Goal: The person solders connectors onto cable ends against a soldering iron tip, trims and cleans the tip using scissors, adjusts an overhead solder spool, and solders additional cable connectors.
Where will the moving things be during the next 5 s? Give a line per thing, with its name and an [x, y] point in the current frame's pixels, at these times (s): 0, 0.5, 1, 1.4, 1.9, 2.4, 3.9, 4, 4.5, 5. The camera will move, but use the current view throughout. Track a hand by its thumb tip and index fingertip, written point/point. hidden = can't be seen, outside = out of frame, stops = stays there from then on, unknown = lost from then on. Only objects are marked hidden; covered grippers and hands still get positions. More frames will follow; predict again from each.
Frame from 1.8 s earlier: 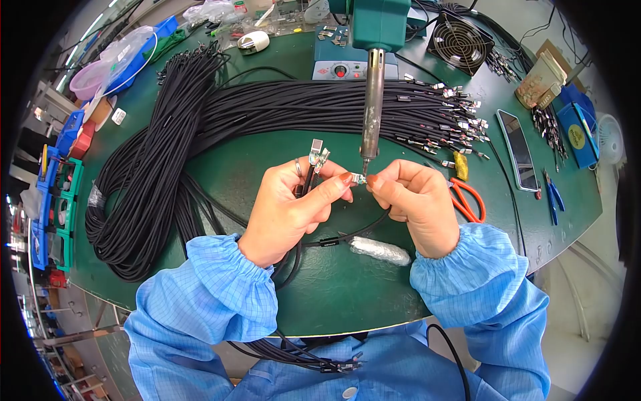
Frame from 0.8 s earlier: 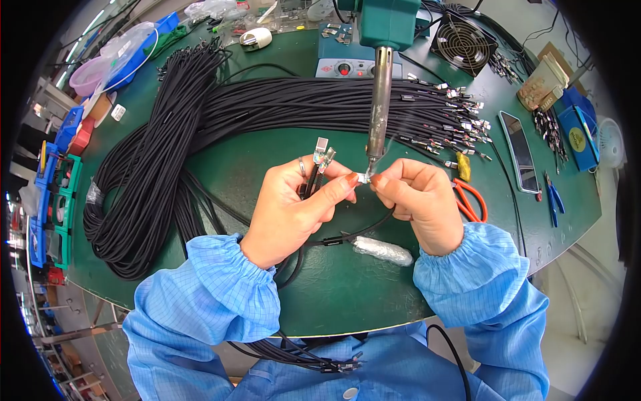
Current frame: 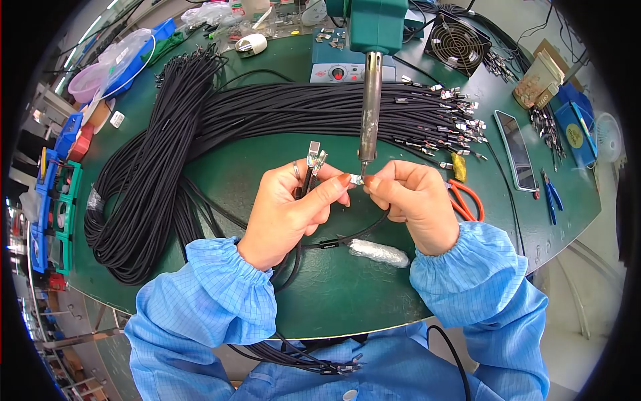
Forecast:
white-wrapped craft knife: [378, 253] [378, 253] [378, 253] [378, 253] [378, 253] [378, 253] [536, 242] [538, 244] [532, 240] [530, 242]
bunch of black cables with connectors: [306, 184] [307, 184] [307, 185] [308, 186] [302, 190] [297, 221] [297, 241] [296, 235] [282, 226] [282, 218]
black cable with metal connector: [327, 244] [329, 244] [329, 243] [329, 243] [321, 257] [309, 289] stops
left hand: [343, 184]/[343, 185] [342, 184]/[342, 184] [344, 187]/[342, 186] [345, 191]/[344, 187] [328, 193]/[333, 187] [313, 205]/[322, 193] [320, 212]/[329, 196] [319, 211]/[327, 195] [296, 205]/[300, 180] [292, 203]/[295, 175]
right hand: [373, 186]/[375, 191] [373, 183]/[374, 189] [374, 184]/[374, 188] [374, 187]/[374, 187] [371, 199]/[370, 200] [398, 319]/[389, 315] [535, 240]/[533, 236] [538, 240]/[535, 235] [537, 241]/[538, 238] [540, 241]/[539, 239]

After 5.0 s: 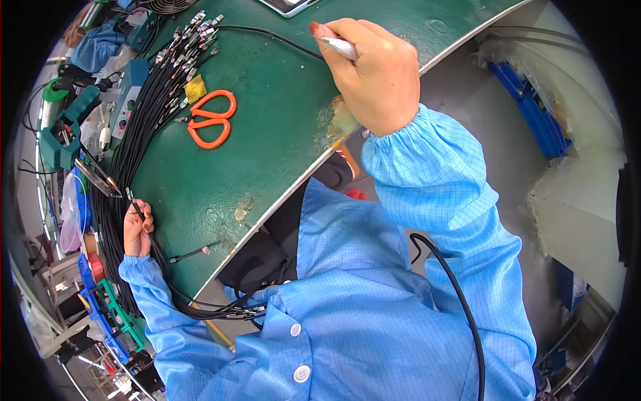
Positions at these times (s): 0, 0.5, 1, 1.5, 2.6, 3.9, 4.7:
white-wrapped craft knife: [340, 47] [331, 46] [330, 51] [338, 48] [347, 50] [362, 49] [211, 59]
bunch of black cables with connectors: [146, 229] [146, 232] [144, 230] [145, 229] [144, 226] [137, 231] [134, 235]
left hand: [139, 220]/[140, 201] [137, 220]/[139, 200] [134, 218]/[137, 201] [136, 219]/[139, 202] [136, 221]/[139, 200] [128, 212]/[132, 202] [125, 212]/[129, 202]
right hand: [317, 36]/[325, 34] [324, 42]/[329, 37] [324, 43]/[328, 38] [323, 44]/[326, 40] [325, 44]/[324, 36] [318, 42]/[320, 40] [194, 86]/[196, 75]

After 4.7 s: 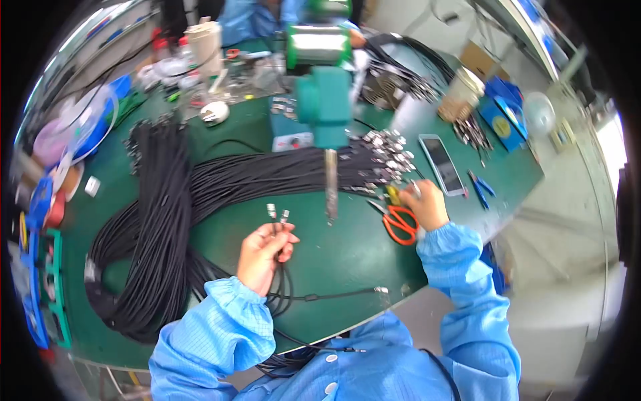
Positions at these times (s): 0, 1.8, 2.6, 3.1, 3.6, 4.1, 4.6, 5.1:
white-wrapped craft knife: [416, 189] [376, 235] [449, 188] [350, 205] [356, 212] [355, 214] stops
yellow sponge: [394, 193] [346, 230] [422, 204] stops
bunch of black cables with connectors: [278, 261] [246, 260] [269, 258] [301, 256] [303, 258] stops
left hand: [294, 235]/[297, 228] [235, 229]/[236, 218] [274, 230]/[278, 223] [315, 236]/[316, 230] [320, 240]/[316, 233] [322, 242]/[317, 236] stops
right hand: [407, 199]/[410, 193] [346, 239]/[351, 235] [425, 192]/[426, 190] [331, 218]/[326, 215] [332, 223]/[329, 219] stops

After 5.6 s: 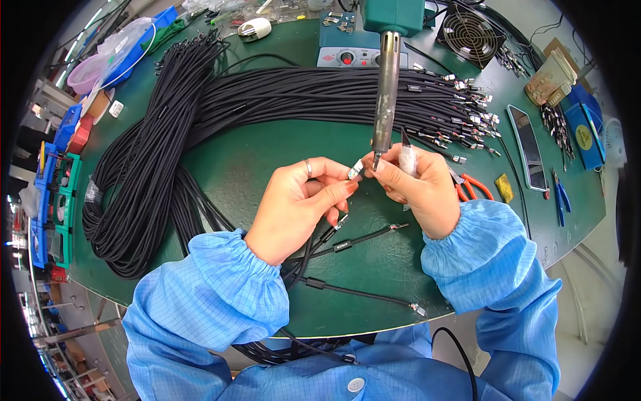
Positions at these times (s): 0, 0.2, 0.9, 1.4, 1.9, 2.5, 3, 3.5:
white-wrapped craft knife: [408, 161] [409, 163] [409, 162] [408, 163] [407, 161] [414, 180] stops
bunch of black cables with connectors: [316, 229] [317, 229] [321, 228] [324, 223] [325, 212] [328, 187] stops
left hand: [352, 193]/[350, 185] [352, 196]/[349, 186] [353, 203]/[347, 190] [354, 195]/[356, 193] [353, 192]/[356, 193] [360, 180]/[357, 187] stops
right hand: [376, 169]/[373, 168] [375, 171]/[372, 167] [377, 168]/[372, 168] [374, 170]/[375, 168] [376, 170]/[375, 174] [382, 188]/[381, 189] [384, 185]/[383, 186] [385, 183]/[384, 184]

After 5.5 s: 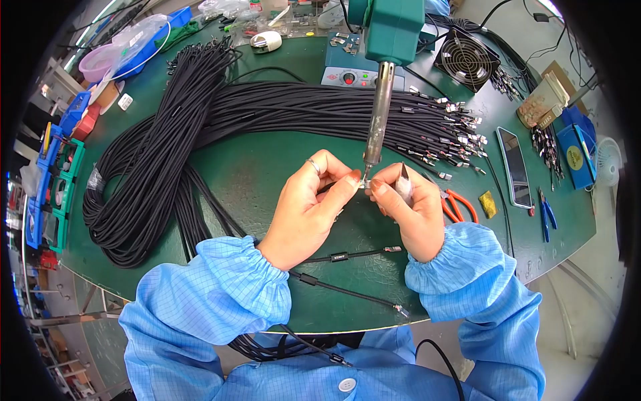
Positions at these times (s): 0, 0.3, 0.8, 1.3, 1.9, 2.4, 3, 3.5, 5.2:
white-wrapped craft knife: [404, 187] [404, 189] [405, 189] [405, 189] [402, 189] [421, 220] [512, 228] hidden [482, 217]
bunch of black cables with connectors: [325, 187] [326, 188] [327, 189] [327, 189] [325, 190] [341, 239] hidden hidden hidden
left hand: [354, 185]/[349, 186] [355, 184]/[349, 186] [356, 185]/[349, 187] [355, 186]/[349, 188] [353, 186]/[349, 189] [336, 255]/[333, 222] [279, 361]/[277, 336] [234, 176]/[234, 155] [215, 155]/[220, 144]
right hand: [374, 192]/[373, 193] [374, 191]/[372, 190] [375, 192]/[373, 191] [374, 192]/[373, 193] [373, 192]/[372, 193] [397, 227]/[397, 227] [495, 212]/[498, 212] [517, 196]/[513, 195] [469, 202]/[467, 201]

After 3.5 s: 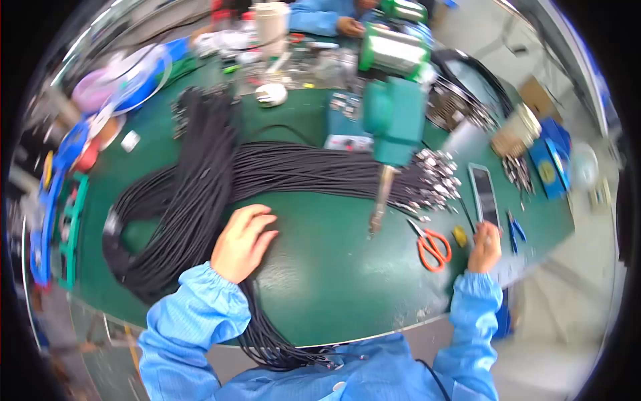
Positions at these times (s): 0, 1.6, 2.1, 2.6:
left hand: [272, 237]/[273, 222] [252, 219]/[255, 210] stops
right hand: [482, 227]/[479, 227] [441, 243]/[439, 242] [443, 254]/[447, 247] [430, 259]/[431, 252]

